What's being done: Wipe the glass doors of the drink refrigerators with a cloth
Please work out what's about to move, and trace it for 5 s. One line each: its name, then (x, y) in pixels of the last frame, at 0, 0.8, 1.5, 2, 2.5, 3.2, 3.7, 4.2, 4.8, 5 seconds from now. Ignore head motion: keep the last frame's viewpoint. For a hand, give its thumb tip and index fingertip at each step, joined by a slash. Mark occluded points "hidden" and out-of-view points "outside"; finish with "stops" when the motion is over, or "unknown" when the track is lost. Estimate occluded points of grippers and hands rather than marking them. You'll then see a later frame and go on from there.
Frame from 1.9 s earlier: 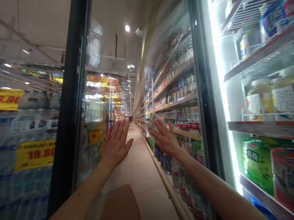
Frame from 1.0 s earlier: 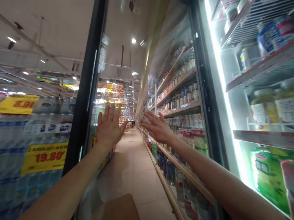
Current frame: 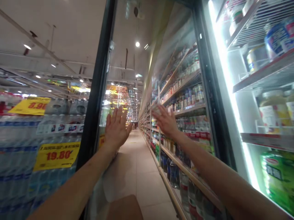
small white cloth: (156, 110) (165, 122) (155, 124) (180, 119) (203, 126) (161, 116) (174, 112) (154, 118) (112, 97) (149, 119)
left hand: (131, 123)/(127, 110) (131, 123)/(127, 111) (131, 123)/(127, 111) (130, 124)/(126, 112) (130, 125)/(127, 112) (130, 125)/(127, 113) (130, 126)/(126, 114) (135, 126)/(135, 115) (125, 107)/(123, 97) (151, 128)/(153, 120)
right hand: (157, 119)/(151, 113) (168, 131)/(162, 125) (162, 134)/(155, 127) (178, 129)/(174, 121) (194, 131)/(194, 123) (161, 127)/(154, 120) (169, 123)/(167, 114) (156, 130)/(151, 119) (174, 127)/(173, 115) (173, 127)/(173, 116)

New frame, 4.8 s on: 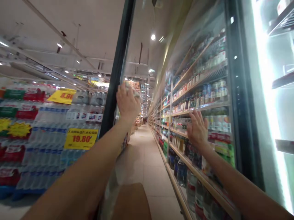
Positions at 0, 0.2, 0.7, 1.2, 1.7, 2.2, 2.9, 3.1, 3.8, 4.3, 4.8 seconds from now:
small white cloth: (129, 89) (163, 114) (171, 119) (143, 97) (148, 103) (172, 126) (158, 111) (176, 141) (169, 139) (139, 106) (154, 123)
left hand: (140, 99)/(139, 89) (165, 123)/(167, 115) (170, 126)/(175, 119) (149, 112)/(152, 102) (156, 116)/(156, 105) (169, 135)/(175, 125) (162, 127)/(165, 116) (172, 150)/(181, 143) (162, 146)/(172, 139) (144, 122)/(147, 109) (152, 135)/(153, 114)
right hand: (188, 124)/(189, 112) (188, 124)/(189, 113) (188, 124)/(188, 113) (188, 125)/(188, 114) (188, 124)/(188, 114) (189, 124)/(188, 114) (190, 124)/(188, 114) (190, 125)/(188, 114) (189, 125)/(188, 114) (189, 124)/(188, 114) (149, 134)/(147, 123)

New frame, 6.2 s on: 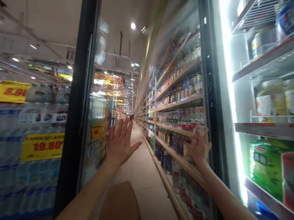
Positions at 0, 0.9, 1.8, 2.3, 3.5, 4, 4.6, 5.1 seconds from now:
small white cloth: (200, 133) (189, 145) (181, 159) (181, 163) (155, 145) (157, 120) (89, 191) (92, 174)
left hand: (141, 141)/(131, 121) (134, 146)/(131, 130) (131, 165)/(128, 151) (130, 167)/(128, 154) (130, 169)/(128, 155) (126, 171)/(127, 157) (79, 199)/(84, 181) (78, 185)/(74, 167)
right hand: (191, 138)/(191, 130) (184, 157)/(181, 147) (178, 174)/(174, 164) (178, 177)/(173, 167) (157, 156)/(150, 149) (153, 139)/(149, 130) (98, 203)/(88, 198) (103, 182)/(93, 178)

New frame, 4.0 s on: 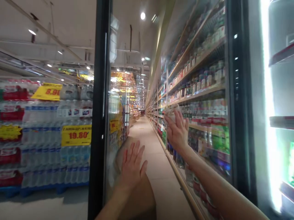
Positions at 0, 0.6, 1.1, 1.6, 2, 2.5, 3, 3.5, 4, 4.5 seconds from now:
small white cloth: (171, 114) (114, 172) (115, 159) (160, 137) (187, 143) (202, 151) (193, 156) (175, 160) (169, 165) (179, 159)
left hand: (143, 160)/(144, 147) (107, 177)/(110, 164) (106, 166)/(102, 152) (134, 164)/(134, 151) (137, 163)/(136, 151) stops
right hand: (167, 132)/(164, 123) (121, 183)/(113, 178) (124, 166)/(116, 162) (160, 159)/(154, 152) (184, 159)/(180, 148) (190, 163)/(190, 151) (186, 170)/(184, 158) (176, 176)/(170, 165) (176, 178)/(169, 169) (180, 171)/(174, 163)

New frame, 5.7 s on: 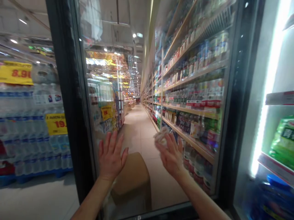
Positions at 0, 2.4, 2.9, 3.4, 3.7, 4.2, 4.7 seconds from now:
small white cloth: (162, 137) (176, 135) (209, 137) (201, 135) (190, 134) (153, 147) (138, 155)
left hand: (125, 146)/(123, 135) (150, 172)/(158, 160) (147, 159)/(145, 145) (145, 156)/(145, 144) (136, 163)/(135, 151) (165, 158)/(164, 144) (140, 168)/(145, 157)
right hand: (163, 149)/(157, 141) (181, 146)/(177, 137) (197, 147)/(197, 137) (187, 147)/(188, 136) (177, 149)/(174, 139) (173, 153)/(171, 143) (177, 144)/(181, 134)

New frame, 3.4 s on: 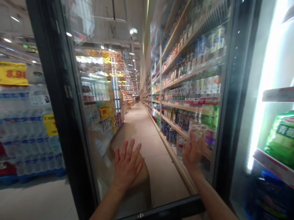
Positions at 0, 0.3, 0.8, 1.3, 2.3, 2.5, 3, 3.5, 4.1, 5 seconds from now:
small white cloth: (198, 133) (186, 132) (150, 146) (135, 154) (124, 141) (139, 156) (108, 117) (146, 135) (140, 101) (152, 112)
left hand: (142, 156)/(141, 144) (133, 163)/(131, 151) (162, 157)/(160, 144) (138, 167)/(142, 157) (128, 156)/(134, 147) (131, 157)/(140, 149) (121, 136)/(124, 125) (141, 142)/(149, 132) (153, 122)/(157, 109) (150, 120)/(153, 109)
right hand: (183, 146)/(184, 135) (174, 147)/(171, 138) (170, 152)/(167, 142) (174, 143)/(177, 133) (173, 144)/(175, 134) (173, 144)/(175, 134) (172, 144)/(175, 134) (173, 143)/(175, 134) (173, 143)/(175, 133) (170, 141)/(172, 132)

